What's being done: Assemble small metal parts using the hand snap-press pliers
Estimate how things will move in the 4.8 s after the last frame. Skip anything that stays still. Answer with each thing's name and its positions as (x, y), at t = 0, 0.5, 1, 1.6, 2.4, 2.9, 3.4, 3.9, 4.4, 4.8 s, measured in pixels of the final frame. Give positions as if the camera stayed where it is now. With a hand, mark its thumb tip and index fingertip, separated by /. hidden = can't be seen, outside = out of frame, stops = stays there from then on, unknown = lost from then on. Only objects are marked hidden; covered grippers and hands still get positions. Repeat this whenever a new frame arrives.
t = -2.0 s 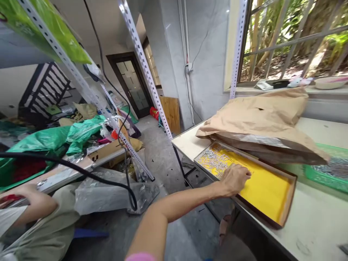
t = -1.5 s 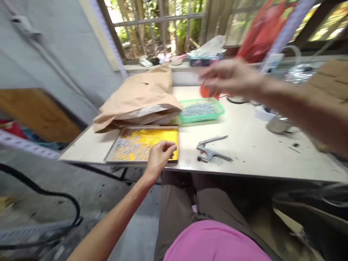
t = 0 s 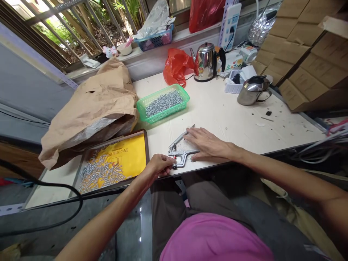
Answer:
metal snap-press pliers: (181, 152) (181, 153) (181, 153) (188, 147) (179, 151) (179, 149) (180, 158) (180, 153) (183, 152) (182, 151)
small metal pin: hidden hidden hidden hidden hidden hidden hidden (126, 161) (175, 162) (177, 162)
left hand: (179, 160)/(175, 166) (179, 161)/(175, 166) (176, 158)/(173, 156) (191, 153)/(188, 146) (203, 162)/(203, 155) (199, 193)/(199, 187) (106, 171)/(111, 171) (125, 162)/(127, 162) (178, 159)/(174, 165) (181, 161)/(177, 166)
right hand: (192, 159)/(184, 139) (192, 155)/(187, 139) (192, 154)/(189, 143) (194, 151)/(192, 145) (192, 134)/(192, 133) (171, 166)/(174, 168) (157, 97)/(154, 91) (190, 158)/(187, 156) (197, 151)/(197, 153) (198, 151)/(197, 153)

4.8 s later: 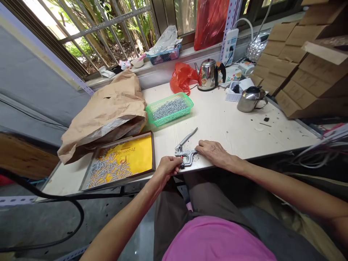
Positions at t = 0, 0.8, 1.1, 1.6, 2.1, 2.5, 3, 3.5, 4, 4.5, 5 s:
metal snap-press pliers: (186, 152) (187, 151) (187, 151) (188, 153) (195, 149) (196, 149) (184, 151) (186, 149) (183, 158) (181, 155) (184, 151)
left hand: (186, 159)/(181, 164) (185, 162)/(181, 167) (186, 162)/(182, 168) (183, 161)/(182, 168) (198, 157)/(194, 144) (196, 152)/(196, 149) (201, 160)/(205, 153) (207, 166)/(204, 157) (154, 158)/(158, 154) (123, 166)/(125, 171) (176, 157)/(174, 161)
right hand: (202, 151)/(200, 153) (199, 156)/(188, 137) (199, 155)/(191, 139) (199, 154)/(196, 143) (203, 159)/(196, 142) (199, 151)/(201, 150) (196, 138)/(196, 138) unknown

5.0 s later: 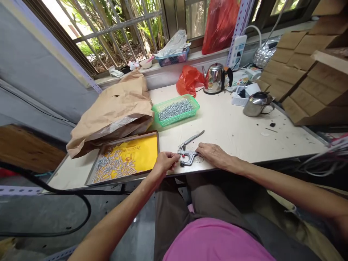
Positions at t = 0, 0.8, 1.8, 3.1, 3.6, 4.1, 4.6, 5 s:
metal snap-press pliers: (189, 152) (191, 151) (198, 149) (190, 149) (190, 159) (189, 153) stops
small metal pin: hidden hidden hidden hidden hidden (150, 156) (184, 160) (184, 162)
left hand: (182, 156)/(179, 160) (191, 159)/(185, 163) (201, 156)/(200, 145) (214, 185)/(215, 181) (129, 164)/(131, 167) (150, 157)/(150, 159) (187, 159)/(182, 164) (187, 161)/(184, 165)
right hand: (200, 153)/(200, 156) (200, 155)/(198, 150) (205, 157)/(201, 144) (182, 164)/(185, 166) (172, 108)/(170, 105) (198, 156)/(197, 156) (203, 155)/(202, 157) (203, 156)/(202, 155)

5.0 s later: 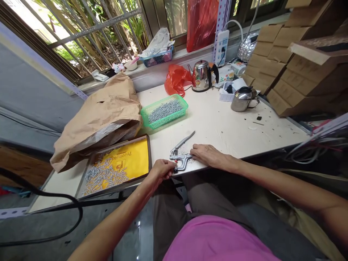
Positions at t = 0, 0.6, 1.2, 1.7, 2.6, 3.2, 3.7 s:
metal snap-press pliers: (182, 154) (182, 155) (187, 153) (191, 152) (178, 160) (173, 167) (172, 164)
left hand: (178, 164)/(176, 168) (178, 165)/(175, 169) (187, 161)/(186, 149) (192, 155)/(190, 153) (208, 170)/(206, 159) (132, 175)/(136, 172) (122, 169)/(124, 171)
right hand: (194, 157)/(193, 156) (193, 160)/(185, 141) (193, 160)/(189, 147) (195, 154)/(195, 150) (183, 148)/(180, 147) (148, 125)/(146, 125) (174, 145)/(173, 146)

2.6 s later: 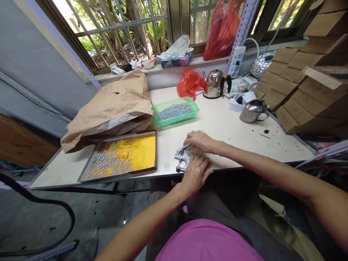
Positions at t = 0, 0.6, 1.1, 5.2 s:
metal snap-press pliers: (184, 157) (182, 162) (181, 159) (189, 151)
left hand: (212, 171)/(211, 161) (138, 165)/(141, 164) (126, 159)/(128, 162) (167, 164)/(170, 160)
right hand: (189, 148)/(186, 146) (163, 119)/(162, 119) (182, 143)/(181, 144) (167, 98)/(165, 94)

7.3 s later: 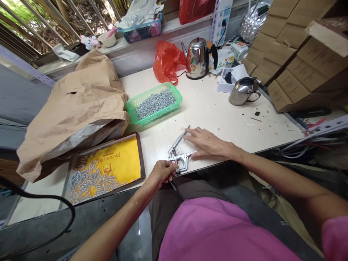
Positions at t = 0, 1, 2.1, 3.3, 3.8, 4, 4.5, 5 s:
metal snap-press pliers: (181, 154) (182, 155) (181, 152) (174, 157) (174, 156) (178, 157) stops
left hand: (181, 165)/(176, 172) (182, 160)/(180, 152) (180, 155)/(177, 144) (167, 168)/(168, 169) (133, 129)/(136, 134) (115, 131)/(120, 138) (103, 181)/(105, 184) (106, 181)/(106, 182)
right hand: (191, 158)/(183, 140) (192, 156)/(188, 146) (190, 154)/(183, 141) (188, 153)/(183, 154) (190, 150)/(185, 151) (192, 154)/(187, 151) stops

